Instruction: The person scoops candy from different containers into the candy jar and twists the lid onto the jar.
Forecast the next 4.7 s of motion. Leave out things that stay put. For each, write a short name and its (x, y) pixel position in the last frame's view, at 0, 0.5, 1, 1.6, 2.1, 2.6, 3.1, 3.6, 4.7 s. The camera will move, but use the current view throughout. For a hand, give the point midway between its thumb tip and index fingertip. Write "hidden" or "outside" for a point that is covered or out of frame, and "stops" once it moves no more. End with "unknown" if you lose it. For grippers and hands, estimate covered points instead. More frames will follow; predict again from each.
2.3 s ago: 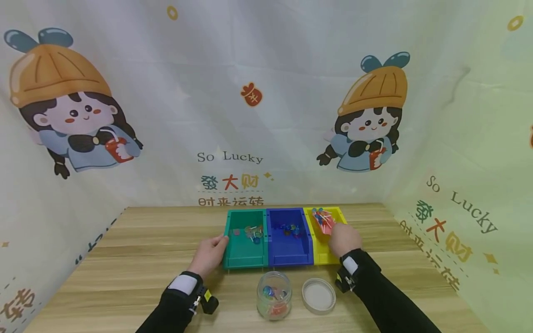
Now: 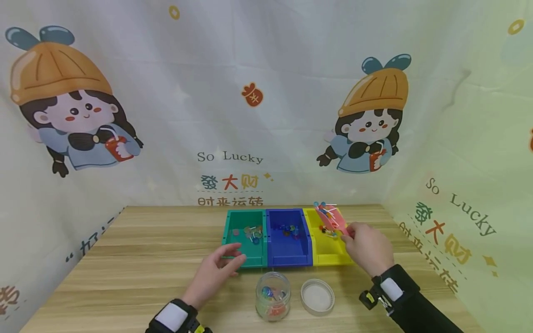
pink plastic scoop: (333, 219) (332, 223) (331, 229) (323, 242) (315, 254) (307, 265) (298, 273) stops
bunch of colorful lollipops: (327, 214) (326, 216) (325, 223) (316, 234) (305, 250) (296, 264) (290, 275) (273, 293) (273, 293)
left hand: (239, 244) (253, 263) (265, 278) (270, 281) stops
right hand: (332, 231) (333, 233) (334, 240) (329, 250) (323, 257) (317, 263) (311, 265) (303, 260) (307, 262)

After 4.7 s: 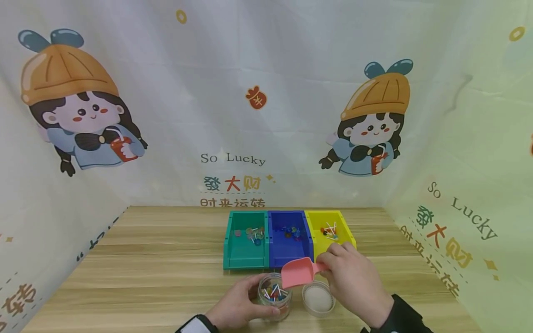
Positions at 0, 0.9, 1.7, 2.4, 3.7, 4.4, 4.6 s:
pink plastic scoop: (299, 272) (298, 268) (290, 247) (275, 235) (249, 248) hidden hidden
left hand: (272, 285) (261, 266) (235, 231) (219, 227) (225, 231) stops
right hand: (309, 263) (309, 261) (302, 248) (281, 237) (249, 241) (246, 234) (246, 228)

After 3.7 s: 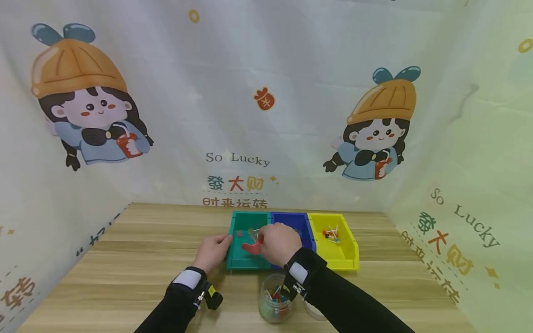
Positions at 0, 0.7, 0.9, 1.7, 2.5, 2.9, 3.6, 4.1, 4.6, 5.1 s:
pink plastic scoop: (252, 248) hidden hidden (242, 233) (241, 235) (243, 232) (245, 224) (248, 219) (253, 216) (259, 213)
bunch of colorful lollipops: (254, 234) hidden hidden hidden hidden (242, 230) (245, 224) (247, 218) (252, 217) (257, 214)
right hand: (253, 241) (248, 234) (248, 228) (240, 229) (243, 233) (244, 233) (246, 233) (245, 232) (250, 231) (258, 226)

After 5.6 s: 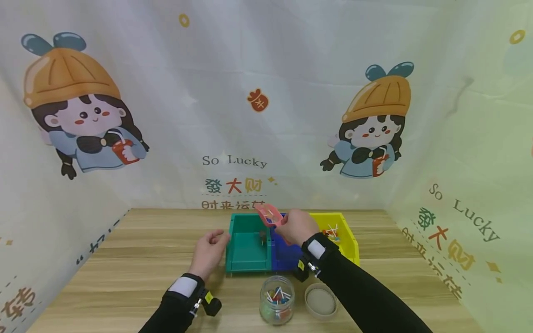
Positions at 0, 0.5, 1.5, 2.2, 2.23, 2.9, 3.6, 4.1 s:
pink plastic scoop: (269, 216) (279, 220) (304, 239) (313, 258) (313, 258) (313, 264) (303, 275) (298, 278)
bunch of colorful lollipops: (268, 216) (278, 220) (302, 239) (310, 258) (310, 258) (312, 265) (304, 278) (295, 285)
left hand: (223, 227) (228, 227) (256, 264) (272, 285) stops
right hand: (272, 228) (284, 228) (312, 245) (321, 263) (321, 264) (323, 266) (313, 269) (304, 267)

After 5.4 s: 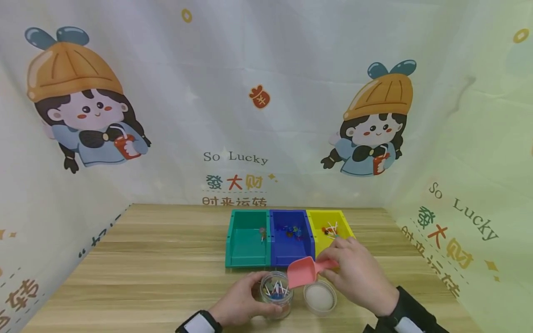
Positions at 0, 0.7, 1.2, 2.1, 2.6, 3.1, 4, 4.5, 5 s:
pink plastic scoop: (303, 272) (302, 265) (302, 252) (304, 232) (304, 232) (297, 244) (291, 246) (288, 238) (283, 236)
left hand: (273, 284) (266, 264) (256, 245) (224, 221) (222, 225) (226, 228) stops
right hand: (307, 263) (308, 260) (308, 249) (307, 229) (306, 229) (298, 237) (286, 243) (284, 233) (283, 232)

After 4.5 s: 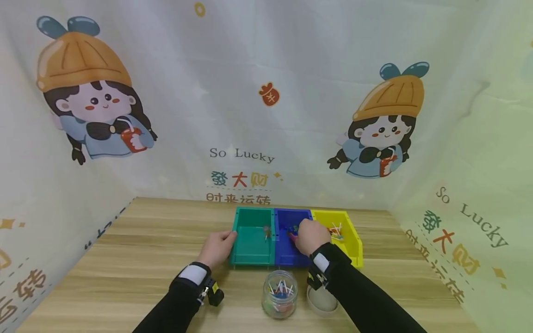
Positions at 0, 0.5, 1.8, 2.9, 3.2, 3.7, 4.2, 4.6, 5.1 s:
pink plastic scoop: (292, 238) (287, 235) (287, 234) (291, 222) (294, 220) (299, 219) (304, 221) (306, 225) (308, 233)
bunch of blue and orange lollipops: (294, 229) (288, 229) (286, 231) (290, 220) (292, 218) (297, 217) (301, 219) (304, 222) (305, 230)
left hand: (232, 226) (232, 226) (232, 226) (232, 226) (230, 225) (228, 219) (233, 221) (242, 231) (260, 256)
right hand: (289, 233) (287, 231) (287, 233) (291, 229) (293, 229) (298, 229) (306, 232) (310, 235) (312, 243)

